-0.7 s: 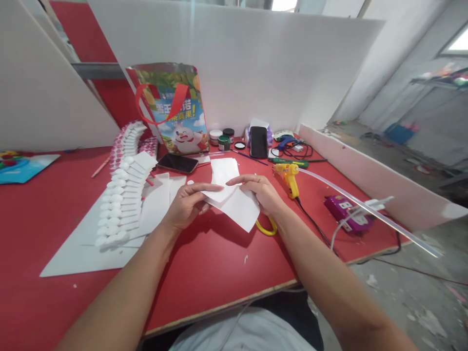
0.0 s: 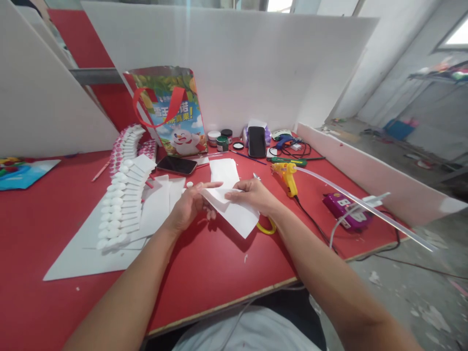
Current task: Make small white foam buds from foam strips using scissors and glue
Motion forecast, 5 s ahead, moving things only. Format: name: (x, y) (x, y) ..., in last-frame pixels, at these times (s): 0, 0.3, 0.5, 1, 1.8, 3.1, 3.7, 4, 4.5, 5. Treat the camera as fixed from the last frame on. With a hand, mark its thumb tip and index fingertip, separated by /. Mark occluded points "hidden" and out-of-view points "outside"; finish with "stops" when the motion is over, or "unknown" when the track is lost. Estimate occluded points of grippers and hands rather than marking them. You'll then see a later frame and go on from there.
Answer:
thin white foam wrapping sheet: (234, 209) (236, 212) (231, 208) (232, 208) (233, 210) (240, 215) (247, 211) (249, 208) (216, 201) (222, 202)
left hand: (208, 184)/(224, 186) (221, 191)/(220, 205) (215, 187)/(216, 204) (217, 189)/(215, 204) (217, 190)/(215, 206) (218, 200)/(219, 206) (221, 203)/(227, 198) (223, 200)/(235, 193) (213, 178)/(215, 212) (224, 199)/(212, 214)
right hand: (221, 198)/(232, 200) (220, 197)/(234, 201) (237, 169)/(240, 185) (241, 174)/(245, 177) (247, 165)/(259, 180) (230, 176)/(226, 191) (223, 195)/(227, 202) (224, 194)/(232, 199) (220, 200)/(227, 208) (221, 204)/(224, 209)

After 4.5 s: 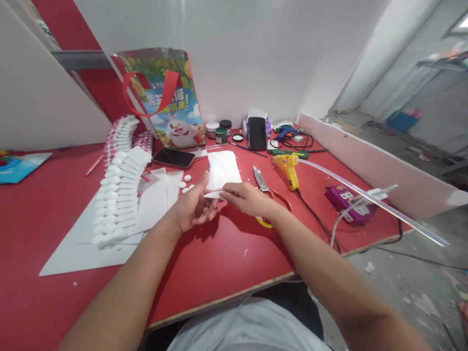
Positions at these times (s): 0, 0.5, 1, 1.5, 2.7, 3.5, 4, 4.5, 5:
thin white foam wrapping sheet: (215, 195) (220, 196) (224, 200) (214, 195) (238, 208) (237, 205) (234, 204) (222, 187) (218, 185)
left hand: (212, 171)/(214, 206) (223, 193)/(210, 208) (222, 205)/(224, 211) (217, 185)/(217, 204) (221, 193)/(225, 180) (225, 184)/(233, 186) (217, 181)/(224, 184) (213, 180)/(215, 184) (217, 183)/(219, 188)
right hand: (219, 193)/(226, 202) (220, 198)/(223, 203) (225, 200)/(219, 206) (224, 195)/(221, 198) (223, 185)/(230, 196) (221, 180)/(220, 196) (227, 169)/(214, 192) (219, 198)/(214, 173) (222, 187)/(222, 191)

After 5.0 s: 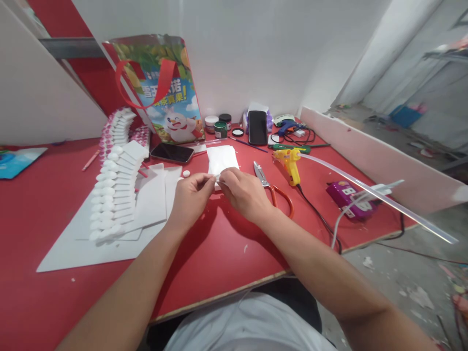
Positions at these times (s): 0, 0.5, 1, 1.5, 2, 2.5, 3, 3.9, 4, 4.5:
thin white foam wrapping sheet: (218, 180) (225, 180) (239, 196) (237, 196) (219, 180) (218, 183) (224, 180) (219, 181) (218, 180) (232, 200)
left hand: (217, 179)/(218, 183) (218, 180)/(221, 183) (216, 184)/(226, 172) (220, 180)/(229, 182) (217, 177)/(218, 187) (223, 182)/(216, 189) (222, 179)/(224, 185) (221, 181)/(217, 186) (220, 181)/(215, 185) (217, 179)/(222, 180)

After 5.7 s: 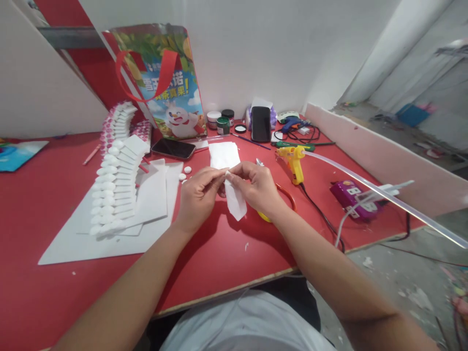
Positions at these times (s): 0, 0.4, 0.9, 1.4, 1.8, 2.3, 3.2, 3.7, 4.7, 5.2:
thin white foam wrapping sheet: (235, 198) (237, 196) (222, 176) (231, 185) (231, 191) (233, 192) (220, 178) (224, 177) (224, 174) (224, 169)
left hand: (226, 176)/(234, 174) (224, 175)/(230, 175) (225, 173)/(221, 178) (226, 175)/(223, 173) (223, 175)/(227, 174) (224, 178)/(234, 175) (223, 180)/(221, 180) (225, 180)/(229, 178) (227, 175)/(231, 174) (220, 170)/(218, 171)
right hand: (227, 173)/(229, 180) (222, 171)/(230, 180) (228, 179)/(224, 175) (227, 173)/(225, 180) (225, 173)/(224, 181) (226, 175)/(225, 184) (222, 178)/(224, 183) (227, 174)/(225, 173) (228, 176)/(225, 182) (226, 173)/(218, 160)

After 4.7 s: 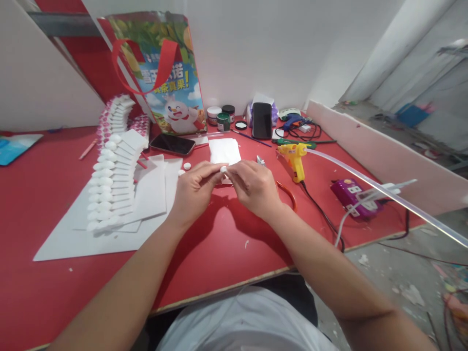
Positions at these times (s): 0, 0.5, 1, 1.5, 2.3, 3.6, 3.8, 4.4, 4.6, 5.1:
left hand: (228, 172)/(232, 171) (220, 167)/(218, 168) (226, 170)/(223, 171) (222, 168)/(228, 164) (225, 173)/(230, 169) (225, 173)/(229, 166) (224, 173)/(231, 167) (223, 169)/(223, 169) stops
right hand: (229, 172)/(225, 179) (226, 170)/(219, 156) (224, 172)/(223, 165) (224, 170)/(224, 181) (227, 173)/(226, 181) (222, 173)/(223, 178) (223, 169)/(224, 177) (225, 173)/(226, 181) (225, 173)/(222, 178) (236, 159)/(227, 152)

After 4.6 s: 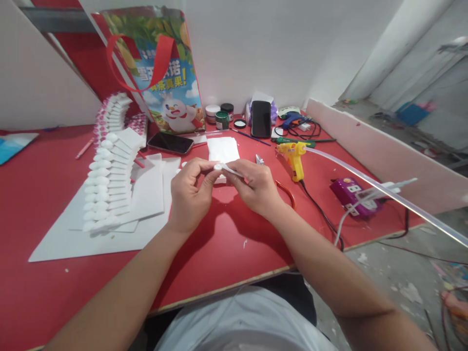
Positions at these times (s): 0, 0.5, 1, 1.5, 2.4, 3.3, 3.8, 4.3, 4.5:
thin white foam wrapping sheet: (227, 170) (227, 171) (217, 165) (219, 168) (225, 171) (222, 170) (224, 170) (219, 167) (219, 168)
left hand: (220, 169)/(219, 169) (219, 169)/(219, 168) (221, 166)/(216, 163) (218, 167)/(216, 165) (226, 173)/(229, 169) (227, 169)/(224, 168) (222, 170)/(224, 166) stops
right hand: (223, 172)/(220, 177) (234, 158)/(225, 151) (223, 174)/(213, 159) (221, 172)/(218, 178) (225, 172)/(226, 181) (225, 172)/(227, 178) (227, 165)/(231, 147) (220, 179)/(216, 160) (226, 180)/(215, 153)

